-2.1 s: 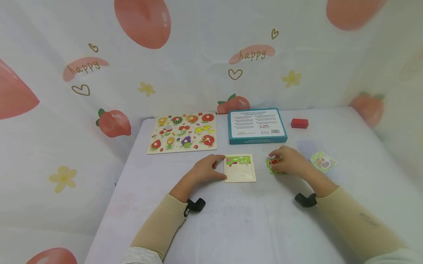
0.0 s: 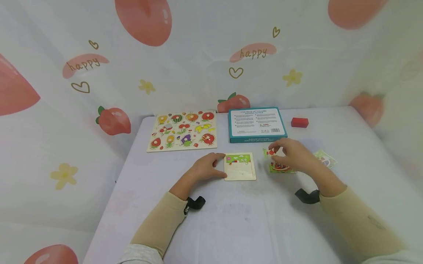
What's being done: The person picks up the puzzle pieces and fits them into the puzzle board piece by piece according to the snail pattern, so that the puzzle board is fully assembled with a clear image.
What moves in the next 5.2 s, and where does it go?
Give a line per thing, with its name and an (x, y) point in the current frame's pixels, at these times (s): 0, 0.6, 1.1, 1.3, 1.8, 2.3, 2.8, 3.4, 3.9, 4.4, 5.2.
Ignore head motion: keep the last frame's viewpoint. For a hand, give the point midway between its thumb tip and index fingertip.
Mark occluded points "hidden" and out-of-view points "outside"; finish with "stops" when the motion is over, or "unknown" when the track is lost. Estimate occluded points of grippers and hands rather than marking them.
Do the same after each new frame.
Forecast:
green puzzle piece with red shell edge: (269, 152) (260, 147) (250, 147) (245, 148) (237, 154) (233, 159) (232, 164) stops
right hand: (269, 155) (260, 149) (251, 149) (246, 150) (237, 155) (232, 161) (231, 166) (230, 168) stops

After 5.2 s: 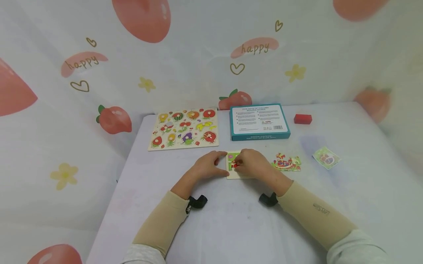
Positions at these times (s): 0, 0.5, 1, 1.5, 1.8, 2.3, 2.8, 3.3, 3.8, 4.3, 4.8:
right hand: (233, 168) (234, 168) (233, 167) (233, 168) (232, 168) (236, 166) (251, 162) (272, 157) (280, 160) (280, 161) (281, 157)

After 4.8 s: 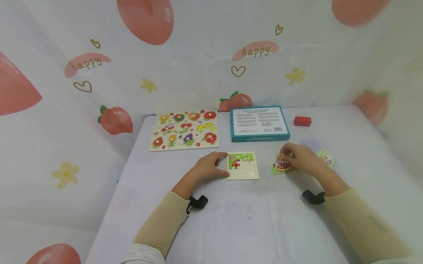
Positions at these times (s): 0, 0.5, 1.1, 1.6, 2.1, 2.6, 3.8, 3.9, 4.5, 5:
red and yellow snail shell puzzle piece: (281, 158) (285, 151) (277, 145) (261, 143) (249, 148) (244, 154) (241, 163) stops
right hand: (281, 158) (282, 149) (276, 142) (262, 142) (249, 147) (244, 153) (239, 165) stops

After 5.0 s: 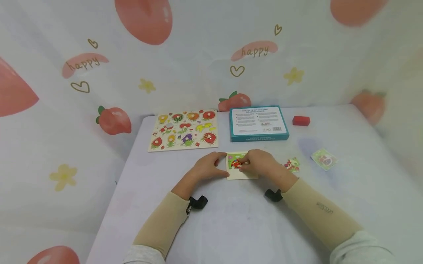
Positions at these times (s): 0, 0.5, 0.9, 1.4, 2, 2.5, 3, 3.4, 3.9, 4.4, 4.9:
light green puzzle piece with red tab: (293, 161) (293, 161) (293, 161) (293, 161) (293, 161) (293, 161) (294, 161) (296, 158) (294, 150) (277, 146) (262, 151)
right hand: (238, 167) (239, 173) (239, 168) (253, 161) (282, 157) (297, 161) (296, 164) (299, 161) (295, 153) (281, 149) (264, 153)

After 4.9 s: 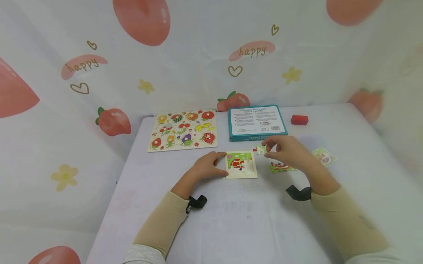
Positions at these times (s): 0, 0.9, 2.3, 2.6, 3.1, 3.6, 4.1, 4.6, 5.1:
light green puzzle piece with red tab: (260, 150) (250, 159) (247, 163) stops
green corner puzzle piece: (274, 168) hidden hidden hidden hidden (273, 167) (274, 168) (273, 167) (268, 160)
right hand: (262, 152) (251, 162) (246, 167) (246, 167) (255, 163) (271, 169) (272, 170) (272, 169) (267, 164)

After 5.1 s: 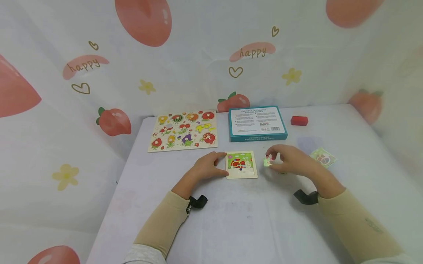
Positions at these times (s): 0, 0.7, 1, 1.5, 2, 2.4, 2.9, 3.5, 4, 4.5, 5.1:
green corner puzzle piece: (268, 161) (247, 160) (239, 164) (235, 168) (234, 170) stops
right hand: (267, 164) (245, 164) (238, 167) (232, 171) (230, 174) (230, 174) (232, 173) (245, 168) (264, 168) (279, 172) (281, 173)

